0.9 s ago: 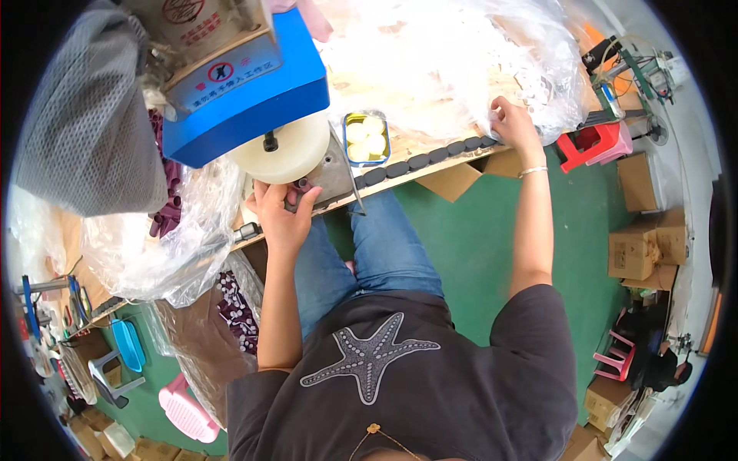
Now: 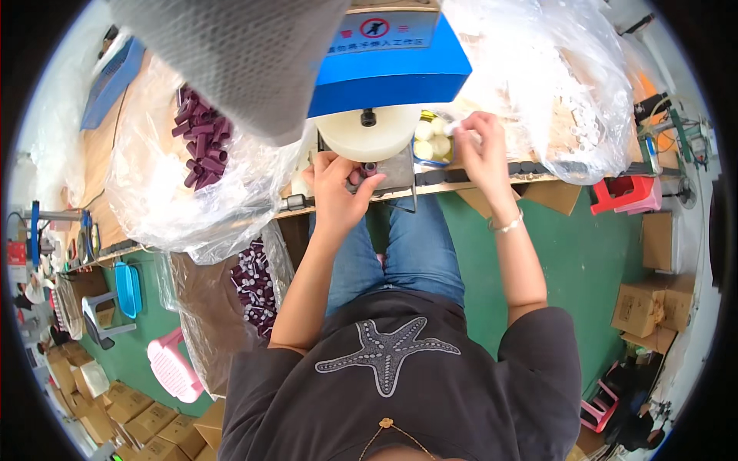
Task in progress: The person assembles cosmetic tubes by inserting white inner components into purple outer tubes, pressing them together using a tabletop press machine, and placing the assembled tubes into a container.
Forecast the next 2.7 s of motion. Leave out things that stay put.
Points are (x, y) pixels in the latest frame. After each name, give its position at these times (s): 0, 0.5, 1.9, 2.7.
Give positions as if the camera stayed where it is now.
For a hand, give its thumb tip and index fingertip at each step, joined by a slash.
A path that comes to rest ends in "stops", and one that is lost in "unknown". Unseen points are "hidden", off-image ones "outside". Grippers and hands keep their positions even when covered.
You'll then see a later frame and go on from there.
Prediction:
purple outer tube: (368, 171) (359, 176) (385, 182) hidden
white inner component: (452, 128) (367, 166) (402, 173) hidden
left hand: (382, 178)/(371, 167) (376, 177)/(369, 164) (386, 190)/(381, 168) (244, 256)/(236, 248)
right hand: (457, 133)/(459, 134) (373, 166)/(373, 145) (412, 188)/(410, 161) (413, 49)/(422, 50)

